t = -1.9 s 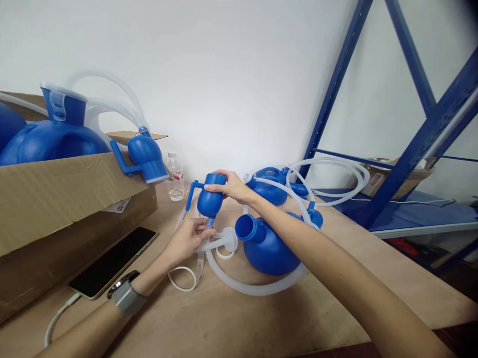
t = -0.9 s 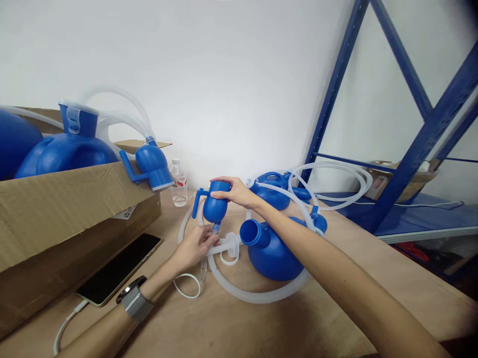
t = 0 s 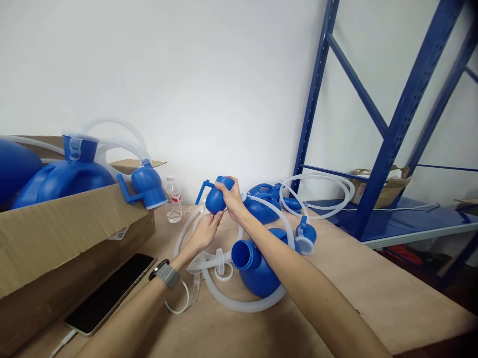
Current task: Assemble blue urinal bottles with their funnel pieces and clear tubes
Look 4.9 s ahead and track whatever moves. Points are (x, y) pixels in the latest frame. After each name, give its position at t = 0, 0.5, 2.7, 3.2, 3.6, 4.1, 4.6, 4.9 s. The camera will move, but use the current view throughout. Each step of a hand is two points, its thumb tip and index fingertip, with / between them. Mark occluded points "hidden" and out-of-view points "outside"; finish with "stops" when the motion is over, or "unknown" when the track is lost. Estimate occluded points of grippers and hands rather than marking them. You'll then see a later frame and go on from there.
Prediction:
blue funnel piece with handle: (217, 196) (243, 177) hidden hidden hidden (282, 201) (260, 191) (263, 195)
clear corrugated tube with cap: (242, 306) (235, 320) (253, 306) stops
white plastic ring: (223, 271) (223, 271) (223, 271) (223, 271) (229, 280) (243, 231) (245, 187) (246, 190)
left hand: (225, 208)/(215, 224) (217, 203)/(212, 228) (215, 280)/(227, 276) (221, 281)/(226, 282) (228, 283)/(228, 291) (238, 239)/(233, 246) (248, 194)/(248, 189) (254, 205)/(253, 176)
right hand: (216, 182)/(225, 177) (244, 164)/(248, 163) unknown

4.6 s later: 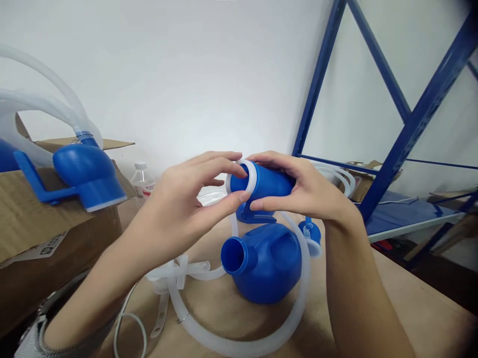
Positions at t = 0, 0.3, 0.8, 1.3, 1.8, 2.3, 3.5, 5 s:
blue funnel piece with handle: (267, 187) (277, 200) (284, 229) (288, 236) (248, 221) (261, 204) (193, 220) (218, 249)
white plastic ring: (242, 180) (245, 188) (250, 214) (253, 216) (196, 202) (227, 200) (167, 215) (199, 249)
left hand: (248, 193)/(248, 183) (258, 211)/(257, 162) (276, 239)/(267, 191) (266, 238)/(275, 197) (208, 223)/(202, 170) (234, 223)/(224, 164) (178, 231)/(174, 218) (150, 296)/(147, 294)
right hand: (247, 209)/(241, 165) (251, 207)/(239, 177) (253, 220)/(242, 202) (259, 219)/(235, 180) (244, 224)/(226, 175) (251, 179)/(241, 187) (233, 208)/(226, 187) (239, 281)/(221, 225)

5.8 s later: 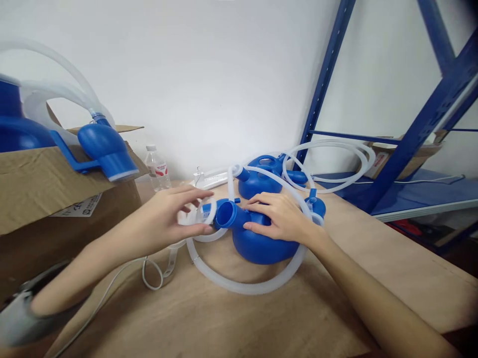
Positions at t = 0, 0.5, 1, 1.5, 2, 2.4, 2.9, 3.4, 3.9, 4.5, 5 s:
white plastic ring: (210, 211) (225, 213) (226, 214) (226, 213) (226, 213) (224, 212) (225, 212) (227, 218) (227, 224) (228, 223) (225, 220)
left hand: (211, 227)/(212, 195) (231, 229)/(231, 206) (216, 219)/(234, 211) (229, 228)/(232, 207) (220, 222)/(221, 221) (230, 233)/(229, 216) (234, 233)/(218, 221) (221, 240)/(226, 220) (224, 232)/(231, 221) (213, 234)/(228, 213) (173, 258)/(174, 241)
right hand: (243, 224)/(240, 209) (258, 215)/(254, 203) (255, 215)/(253, 206) (255, 215)/(255, 208) (253, 218)/(257, 212) (253, 217)/(254, 208) (253, 218)/(255, 210) (254, 221)/(257, 212) (253, 225)/(257, 217) (253, 224)/(260, 217) (252, 221)/(258, 215)

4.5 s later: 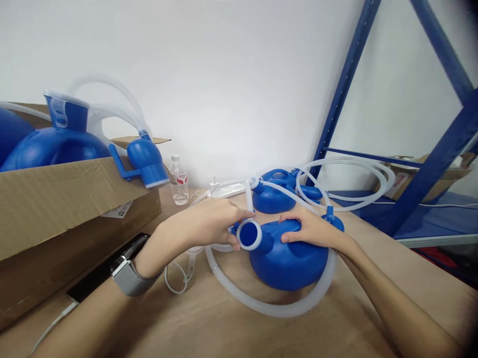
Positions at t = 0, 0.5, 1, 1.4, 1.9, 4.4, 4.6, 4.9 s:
clear corrugated tube with cap: (273, 310) (273, 310) (270, 311) (271, 313) (270, 313) (274, 316) (275, 318) (278, 320)
left hand: (236, 244)/(249, 224) (195, 265)/(195, 248) (194, 259)/(202, 238) (199, 236)/(204, 215) (222, 228)/(227, 207) (255, 241)/(232, 232) (252, 243)/(236, 229) (253, 242)/(266, 223)

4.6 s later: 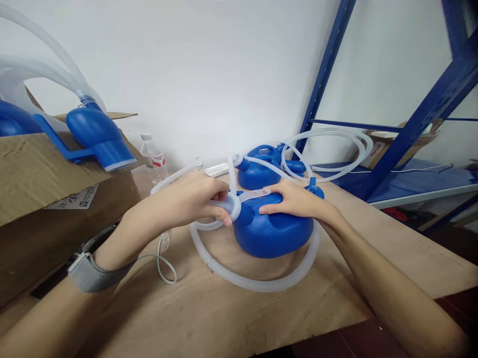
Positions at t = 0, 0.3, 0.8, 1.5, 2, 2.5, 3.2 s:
blue urinal bottle: (273, 225) (273, 225) (271, 227) (275, 229) (275, 231) (275, 231) (287, 222)
clear corrugated tube with cap: (257, 285) (261, 286) (262, 287) (262, 291) (265, 294) (265, 295) (270, 294)
left hand: (234, 219)/(216, 207) (234, 218)/(248, 198) (244, 220)/(251, 192) (245, 198)/(237, 205) (241, 196)/(234, 207) (239, 198)/(234, 206) (211, 187)/(205, 181)
right hand: (254, 211)/(256, 202) (261, 188)/(262, 201) (251, 200)/(257, 201) (250, 204)/(258, 203) (247, 204)/(260, 203) (247, 205)/(260, 203) (265, 196)/(272, 197)

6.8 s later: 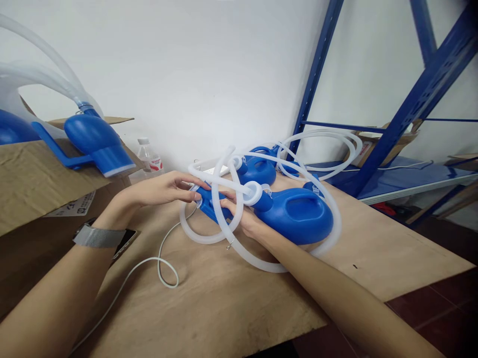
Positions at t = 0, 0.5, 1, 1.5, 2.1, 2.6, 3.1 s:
left hand: (203, 199)/(214, 190) (208, 195)/(213, 188) (213, 191)/(203, 182) (211, 191)/(204, 181) (212, 191)/(202, 182) (216, 193)/(204, 184) (219, 195)/(207, 184)

